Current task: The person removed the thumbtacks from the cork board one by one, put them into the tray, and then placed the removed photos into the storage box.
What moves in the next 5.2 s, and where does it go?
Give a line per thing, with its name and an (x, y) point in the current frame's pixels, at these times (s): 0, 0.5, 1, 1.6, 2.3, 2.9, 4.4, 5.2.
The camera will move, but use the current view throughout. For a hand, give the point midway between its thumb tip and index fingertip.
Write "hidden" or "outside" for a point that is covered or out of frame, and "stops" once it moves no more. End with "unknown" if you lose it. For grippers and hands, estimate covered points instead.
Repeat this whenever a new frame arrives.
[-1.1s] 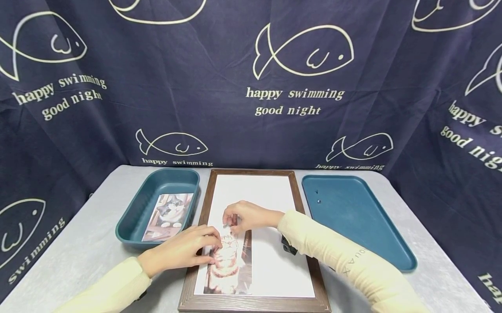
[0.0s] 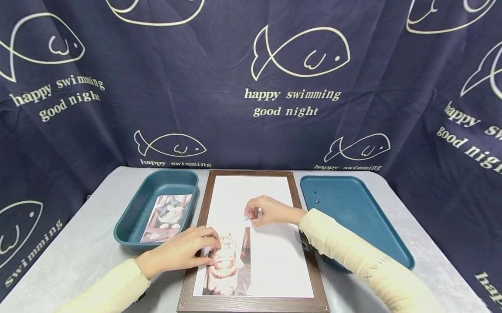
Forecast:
small thumbtack: (247, 218) (265, 209) (282, 199) (301, 196) (319, 196) (320, 198) hidden hidden
right hand: (254, 220) (271, 209) (288, 200) (308, 197) (326, 197) (328, 200) (314, 195) (290, 204)

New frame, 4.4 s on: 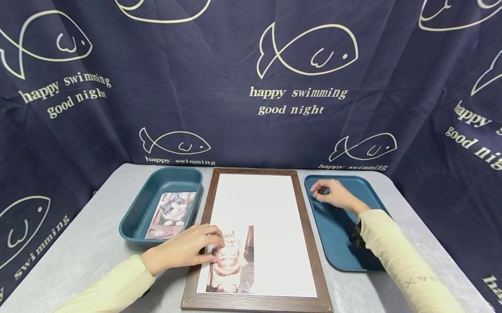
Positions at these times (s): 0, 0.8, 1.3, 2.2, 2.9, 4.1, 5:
right hand: (318, 195) (294, 203) (279, 211) (261, 223) (252, 227) (249, 231) (248, 230)

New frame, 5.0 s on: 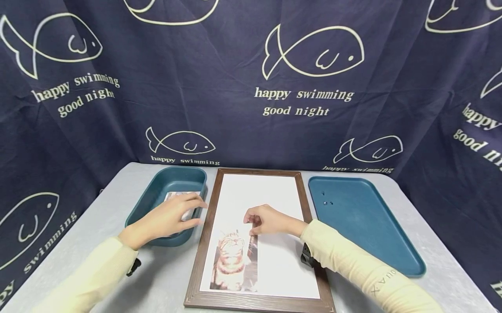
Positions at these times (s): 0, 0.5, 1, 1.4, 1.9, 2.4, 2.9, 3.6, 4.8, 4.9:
ginger cat photo: (235, 256) (234, 257) (235, 255) (236, 254) (237, 251) (239, 244) (238, 232) (232, 217) (202, 201) (198, 201)
left hand: (209, 216) (189, 200) (168, 190) (151, 185) (146, 191) stops
right hand: (252, 230) (252, 230) (253, 227) (254, 224) (254, 220) (256, 214) (257, 204) (252, 192) (224, 178) (221, 178)

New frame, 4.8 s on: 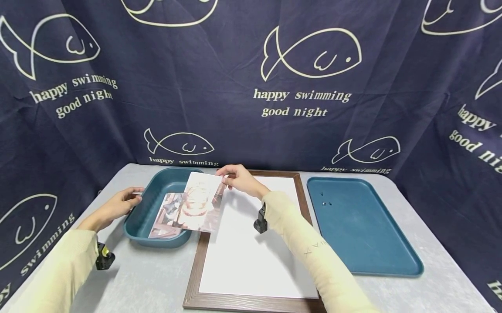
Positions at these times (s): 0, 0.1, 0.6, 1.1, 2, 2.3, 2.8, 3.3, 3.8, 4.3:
ginger cat photo: (201, 202) (197, 202) (180, 204) (173, 203) (173, 209) (174, 209) (173, 212) stops
right hand: (223, 179) (220, 179) (206, 180) (196, 179) (192, 182) (195, 180) (196, 183) (196, 184) (200, 181) (221, 183)

